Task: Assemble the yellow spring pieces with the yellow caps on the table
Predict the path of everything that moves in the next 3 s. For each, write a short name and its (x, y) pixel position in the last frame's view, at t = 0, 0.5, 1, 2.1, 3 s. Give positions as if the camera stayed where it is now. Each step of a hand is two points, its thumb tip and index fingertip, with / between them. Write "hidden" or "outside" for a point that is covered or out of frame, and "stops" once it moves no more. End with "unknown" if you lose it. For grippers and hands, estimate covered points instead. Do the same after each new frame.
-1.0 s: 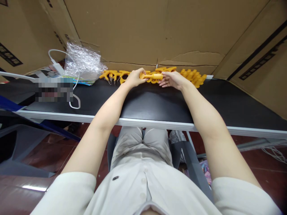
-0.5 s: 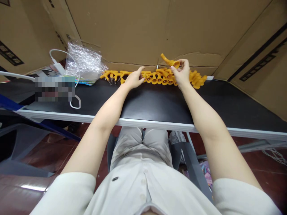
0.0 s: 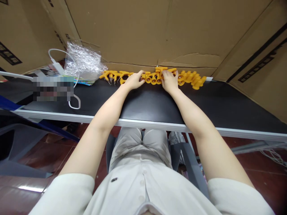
yellow cap: (196, 85) (196, 85) hidden (188, 79) (154, 79)
yellow spring piece: (123, 79) (123, 79) (123, 79) (126, 75) (136, 76)
left hand: (142, 81)/(145, 74) (142, 81)/(145, 75) (142, 82)/(145, 77) (128, 80)/(128, 75) (136, 82)/(140, 76)
right hand: (163, 80)/(160, 72) (168, 75)/(169, 66) unknown

